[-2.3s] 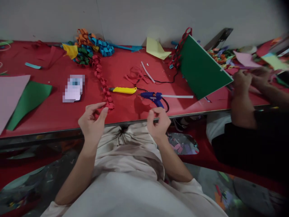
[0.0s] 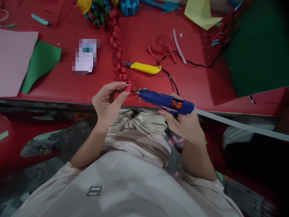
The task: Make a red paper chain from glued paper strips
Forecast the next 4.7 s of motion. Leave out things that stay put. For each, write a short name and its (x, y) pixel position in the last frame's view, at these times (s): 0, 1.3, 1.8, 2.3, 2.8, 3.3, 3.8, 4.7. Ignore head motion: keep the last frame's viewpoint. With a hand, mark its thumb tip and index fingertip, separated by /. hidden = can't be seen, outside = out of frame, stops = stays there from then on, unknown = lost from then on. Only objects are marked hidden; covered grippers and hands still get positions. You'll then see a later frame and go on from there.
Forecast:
blue hot glue gun: (168, 103) (187, 91) (187, 85) stops
left hand: (130, 93)/(123, 84) (126, 91)/(119, 83) (124, 93)/(116, 87) (123, 97)/(121, 91) (127, 100)/(129, 97) (130, 99)/(121, 86) (130, 99)/(120, 92) (128, 99)/(119, 90)
right hand: (157, 112)/(160, 110) (177, 98)/(175, 95) unknown

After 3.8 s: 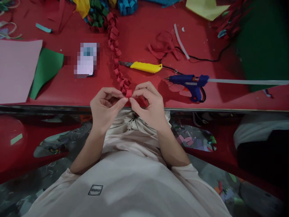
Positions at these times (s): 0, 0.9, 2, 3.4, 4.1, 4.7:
red paper strip: hidden hidden hidden (126, 95) (130, 95) (148, 98)
left hand: (130, 100)/(120, 94) (128, 100)/(118, 92) (123, 96)/(129, 86) (125, 91)/(122, 82) (125, 92)/(119, 90) (115, 95)/(105, 78)
right hand: (131, 98)/(132, 100) (130, 99)/(132, 100) (119, 100)/(130, 105) (147, 100)/(137, 98) (190, 93)/(198, 89) (159, 104)/(159, 105)

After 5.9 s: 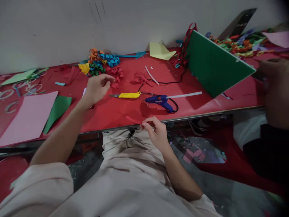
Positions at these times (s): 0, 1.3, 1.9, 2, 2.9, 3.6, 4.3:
red paper chain: (117, 75) (110, 87) (110, 89) (110, 89) (109, 90) (110, 89) hidden
red paper strip: (135, 121) (118, 109) (119, 111) (119, 111) (118, 112) (117, 114) hidden
left hand: (112, 84)/(115, 81) (109, 114)/(102, 104) (109, 113)/(108, 109) (109, 112)/(107, 110) (117, 116)/(118, 107) (118, 116)/(117, 109) unknown
right hand: (143, 123)/(143, 124) (124, 110)/(127, 110) (123, 111)/(123, 102) (121, 112)/(121, 106) (123, 113)/(122, 107) (122, 116)/(117, 116) (154, 106)/(156, 104)

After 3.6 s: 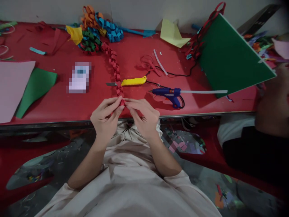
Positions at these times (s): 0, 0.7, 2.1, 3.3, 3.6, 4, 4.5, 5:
red paper chain: (115, 68) hidden (113, 73) stops
blue hot glue gun: (168, 94) (165, 92) (153, 112) (155, 112) (154, 112) (155, 112) (176, 93) (174, 95)
right hand: (130, 107)/(123, 106) (162, 98)/(163, 95) (145, 120)/(152, 117) (146, 120)/(153, 117) (146, 119)/(153, 118) (148, 118)/(153, 117) (172, 100)/(175, 96) (125, 114)/(126, 102)

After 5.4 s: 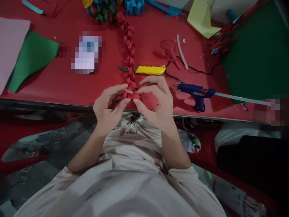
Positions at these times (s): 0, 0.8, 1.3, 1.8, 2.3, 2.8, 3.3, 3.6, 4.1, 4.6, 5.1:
red paper chain: (130, 51) (133, 53) (134, 53) (136, 51) (136, 55) (136, 54) (135, 54) (133, 54) (131, 51) outside (124, 23)
red paper strip: (132, 96) (137, 97) (137, 97) (138, 94) (138, 98) (141, 100) (142, 101) (139, 101) (144, 95) hidden hidden
left hand: (131, 101)/(125, 87) (131, 103)/(135, 99) (131, 104)/(135, 101) (137, 98)/(127, 94) (141, 105)/(131, 92) (138, 103)/(141, 95) (139, 105)/(142, 97) (135, 103)/(142, 94) (128, 86)/(139, 70) unknown
right hand: (135, 100)/(136, 95) (135, 101)/(137, 95) (137, 100)/(136, 94) (142, 101)/(142, 99) (143, 104)/(141, 104) (141, 105)/(142, 102) (142, 106)/(140, 105) (139, 107)/(140, 107) (141, 102)/(147, 106) (138, 24)/(146, 38) (132, 65)/(124, 64)

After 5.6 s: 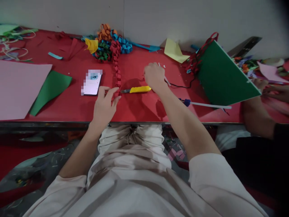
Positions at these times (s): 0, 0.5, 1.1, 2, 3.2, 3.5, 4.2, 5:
red paper chain: (116, 65) (118, 65) (118, 65) (113, 70) (119, 72) (119, 72) (117, 73) (115, 74)
blue hot glue gun: (185, 102) (185, 102) (185, 102) (185, 102) (185, 102) (185, 102) (185, 102) (179, 104)
red paper strip: hidden hidden hidden (124, 98) (131, 100) (125, 104) (119, 101) (122, 104)
left hand: (121, 97)/(120, 90) (114, 99)/(114, 94) (119, 98)/(121, 91) (118, 101)/(117, 93) (122, 103)/(118, 104) (124, 105)/(122, 100) (119, 106)/(117, 100) (121, 107)/(118, 102)

